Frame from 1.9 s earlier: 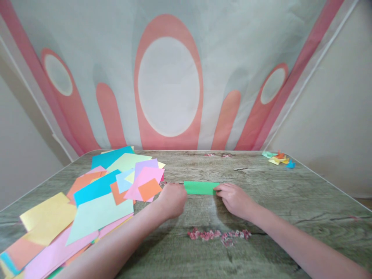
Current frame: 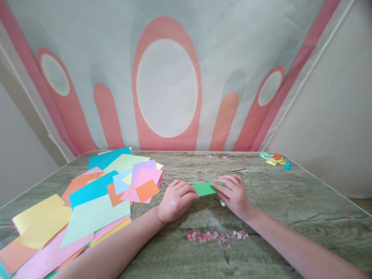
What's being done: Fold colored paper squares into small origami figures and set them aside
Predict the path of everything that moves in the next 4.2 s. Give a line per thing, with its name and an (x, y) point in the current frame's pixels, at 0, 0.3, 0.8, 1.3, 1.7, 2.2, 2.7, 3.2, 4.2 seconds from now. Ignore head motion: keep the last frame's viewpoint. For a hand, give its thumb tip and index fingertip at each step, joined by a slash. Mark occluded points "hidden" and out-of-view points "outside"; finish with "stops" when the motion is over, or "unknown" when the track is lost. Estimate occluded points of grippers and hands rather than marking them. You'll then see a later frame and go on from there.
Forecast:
green origami paper: (203, 189) (206, 196) (201, 197) (205, 195) (205, 196) (204, 199) (205, 188) (206, 192) (203, 190)
left hand: (194, 198)/(198, 198) (199, 205)/(205, 200) (201, 207)/(204, 188) (197, 212)/(201, 201) (197, 215)/(203, 203) (196, 206)/(203, 196) (193, 192)/(196, 187) (191, 196)/(197, 192) (196, 195)/(194, 201)
right hand: (218, 191)/(211, 187) (214, 198)/(212, 197) (215, 195)/(210, 193) (216, 194)/(210, 191) (216, 194)/(210, 190) (216, 195)/(209, 191) (218, 192)/(212, 191) (219, 191)/(210, 191) (215, 194)/(219, 204)

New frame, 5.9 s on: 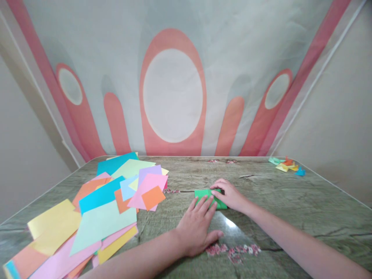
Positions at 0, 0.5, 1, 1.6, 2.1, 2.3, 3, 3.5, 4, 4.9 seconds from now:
left hand: (222, 236)/(219, 206) (218, 231)/(217, 205) (219, 231)/(218, 206) (208, 212)/(210, 201) (207, 208)/(209, 200) (207, 209)/(209, 200) (207, 209)/(209, 200) (206, 207)/(206, 198) (205, 205)/(204, 193) (205, 206)/(204, 192)
right hand: (214, 192)/(211, 190) (215, 193)/(214, 192) (216, 195)/(214, 192) (216, 195)/(215, 193) (216, 195)/(217, 193) (216, 195)/(219, 193) (216, 195)/(208, 195) (217, 195)/(208, 195) (215, 192)/(207, 191) (213, 199)/(205, 192)

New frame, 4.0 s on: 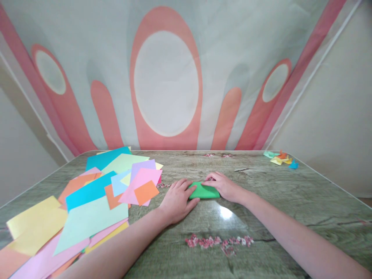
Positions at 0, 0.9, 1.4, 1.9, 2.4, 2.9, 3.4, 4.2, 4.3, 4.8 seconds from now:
green origami paper: (203, 191) (200, 190) (200, 190) (202, 192) (204, 192) (202, 189) (200, 190) (199, 184) stops
left hand: (198, 200)/(198, 187) (198, 200)/(198, 186) (196, 194)/(198, 186) (200, 199)/(202, 189) (205, 207)/(208, 196) (208, 218)/(206, 200) (207, 218)/(205, 202) (201, 207)/(202, 193) stops
right hand: (209, 186)/(201, 186) (207, 193)/(199, 186) (207, 197)/(200, 189) (207, 200)/(200, 190) (207, 205)/(200, 191) (206, 199)/(200, 190) (208, 192)/(200, 189) (206, 204)/(199, 187) (207, 205)/(200, 188) (207, 203)/(202, 194)

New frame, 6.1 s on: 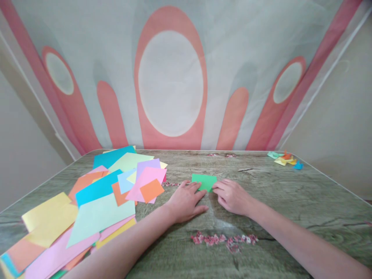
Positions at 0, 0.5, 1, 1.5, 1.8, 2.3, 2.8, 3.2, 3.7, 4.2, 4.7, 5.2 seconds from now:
left hand: (209, 209)/(207, 193) (203, 201)/(200, 195) (198, 196)/(197, 191) (209, 207)/(207, 194) (208, 206)/(208, 194) (208, 205)/(207, 193) (208, 205)/(208, 191) (208, 205)/(207, 194) (208, 206)/(207, 194) (208, 206)/(207, 194) (209, 207)/(208, 191) (209, 208)/(209, 191)
right hand: (220, 196)/(215, 196) (215, 195)/(210, 194) (217, 195)/(213, 195) (216, 196)/(215, 197) (219, 195)/(218, 197) (217, 195)/(216, 195) (218, 195)/(217, 197) (218, 198)/(216, 199) (217, 195)/(210, 194) (215, 187)/(214, 191) (214, 184)/(217, 187) (213, 184)/(218, 186)

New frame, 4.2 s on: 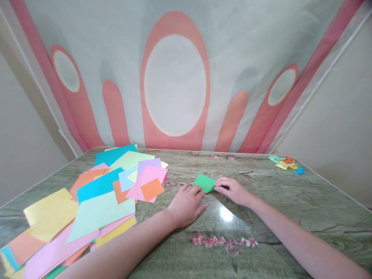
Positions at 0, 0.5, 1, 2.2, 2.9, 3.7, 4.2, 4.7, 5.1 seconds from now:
right hand: (216, 188)/(215, 192) (215, 185)/(218, 189) (214, 185)/(218, 188) (213, 185)/(218, 187) (213, 185)/(219, 187) (215, 192)/(208, 192) (214, 193)/(207, 192) (215, 194)/(207, 193) (215, 196)/(207, 193)

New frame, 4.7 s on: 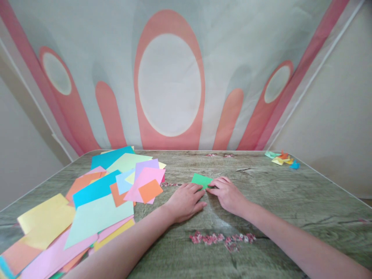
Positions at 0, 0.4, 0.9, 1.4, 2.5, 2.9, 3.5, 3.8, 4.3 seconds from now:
left hand: (207, 205)/(207, 194) (207, 205)/(207, 193) (208, 204)/(206, 194) (207, 205)/(205, 195) (201, 199)/(198, 194) (204, 203)/(205, 192) (193, 193)/(190, 193) (193, 192)/(195, 187) (197, 197)/(200, 194)
right hand: (213, 192)/(205, 192) (213, 195)/(206, 192) (222, 191)/(211, 191) (230, 187)/(219, 186) (212, 194)/(207, 190) (211, 195)/(206, 189) (211, 195)/(205, 188) (211, 195)/(206, 189) (210, 195)/(206, 192)

